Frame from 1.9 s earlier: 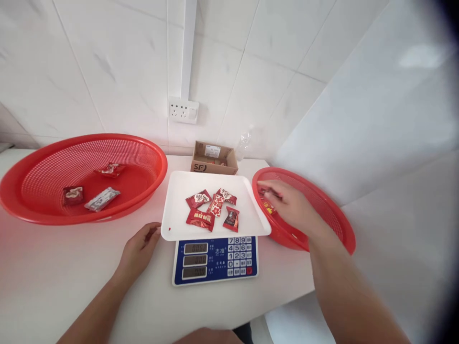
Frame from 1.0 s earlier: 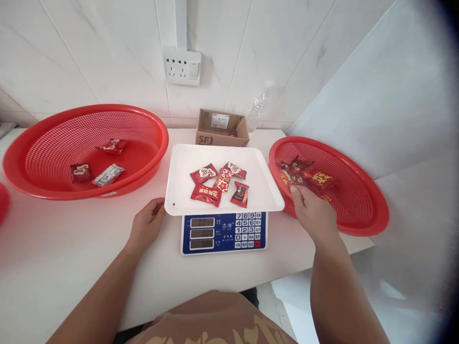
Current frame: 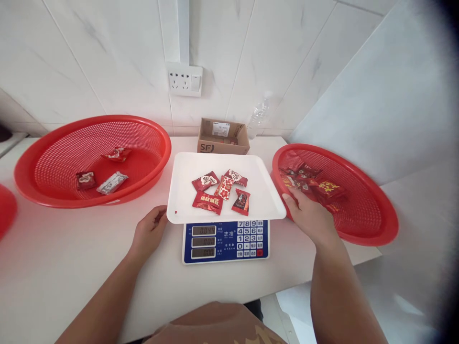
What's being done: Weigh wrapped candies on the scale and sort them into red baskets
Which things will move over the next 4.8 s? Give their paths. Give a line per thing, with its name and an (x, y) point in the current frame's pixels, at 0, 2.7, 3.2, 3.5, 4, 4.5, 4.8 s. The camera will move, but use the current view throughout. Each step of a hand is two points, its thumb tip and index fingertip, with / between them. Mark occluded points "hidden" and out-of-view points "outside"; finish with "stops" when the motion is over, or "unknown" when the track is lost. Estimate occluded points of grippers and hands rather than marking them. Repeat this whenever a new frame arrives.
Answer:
red plastic basket: (334, 193) (352, 194) stops

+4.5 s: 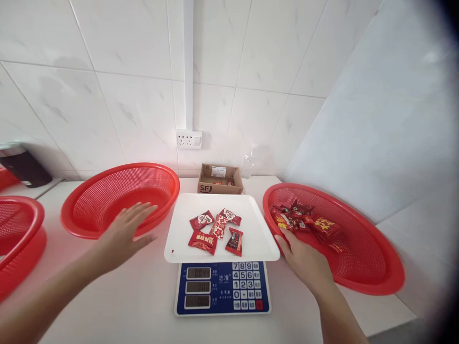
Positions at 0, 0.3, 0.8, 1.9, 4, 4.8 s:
red candy with gold lettering: (203, 242) (212, 241) hidden (139, 224) stops
narrow red and white candy: (219, 226) (220, 229) hidden (128, 206) stops
red and black candy: (235, 241) (235, 241) (233, 222) (152, 216) stops
dark red candy with white label: (230, 217) (230, 217) (237, 218) (234, 218) (125, 218) (125, 218)
left hand: (156, 233)/(157, 209) (228, 256)/(228, 218) (240, 230)/(236, 220) (234, 224)/(237, 213) unknown
right hand: (281, 235)/(281, 230) (281, 234)/(281, 230) (281, 234)/(280, 230) (281, 235)/(280, 230) (287, 235)/(282, 224) (289, 239)/(295, 235)

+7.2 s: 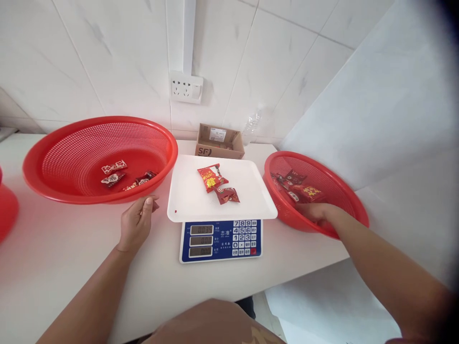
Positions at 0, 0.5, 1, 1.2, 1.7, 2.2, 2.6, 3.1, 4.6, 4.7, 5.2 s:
small dark red candy: hidden hidden (279, 169) (235, 183) (232, 182) (234, 179) stops
red and black candy: hidden hidden hidden (258, 188) (255, 192) (251, 197) (248, 200) stops
left hand: (150, 199)/(158, 199) (151, 199)/(158, 200) (152, 199)/(158, 200) (150, 198)/(156, 200) (151, 199)/(158, 200) (149, 199)/(157, 199) (153, 198)/(160, 200) (154, 197)/(160, 199) (156, 204)/(163, 200) (157, 204)/(165, 196) (168, 209)/(184, 195)

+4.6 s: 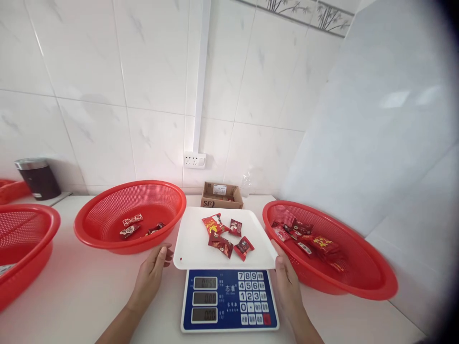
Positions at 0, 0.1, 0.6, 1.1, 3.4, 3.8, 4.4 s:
red plastic basket: (327, 248) (327, 248) (327, 248) (327, 248) (343, 250) (338, 244) (314, 237)
left hand: (167, 248)/(172, 248) (168, 248)/(174, 244) (177, 252)/(191, 242) (165, 245)/(180, 234) unknown
right hand: (277, 256)/(272, 241) (278, 255)/(271, 240) (271, 250)/(249, 245) (266, 250)/(248, 247) (316, 292)/(299, 272) (318, 276)/(300, 260) (280, 243)/(274, 231)

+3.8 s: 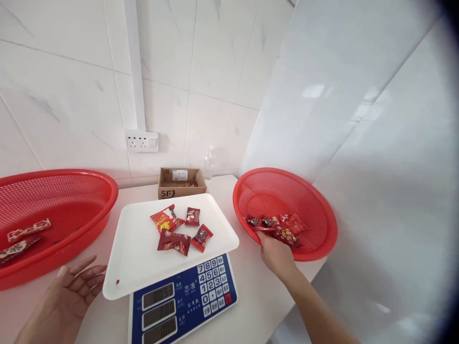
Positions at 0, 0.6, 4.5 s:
red plastic basket: (43, 225) (43, 225) outside
right hand: (270, 245)/(256, 234) (239, 227)/(234, 215) (219, 217)/(218, 205)

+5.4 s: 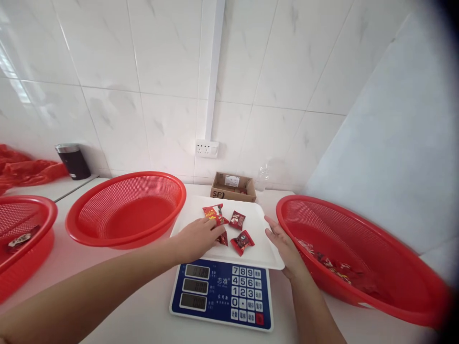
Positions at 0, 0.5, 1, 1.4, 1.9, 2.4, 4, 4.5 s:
red and yellow candy packet: (214, 213) (214, 213) (228, 210) (221, 203) (185, 212) (150, 220) stops
left hand: (220, 241)/(223, 233) (189, 211)/(188, 199) (253, 228)/(245, 217) (216, 208)/(224, 204) (180, 203)/(176, 194) (245, 254)/(255, 251) unknown

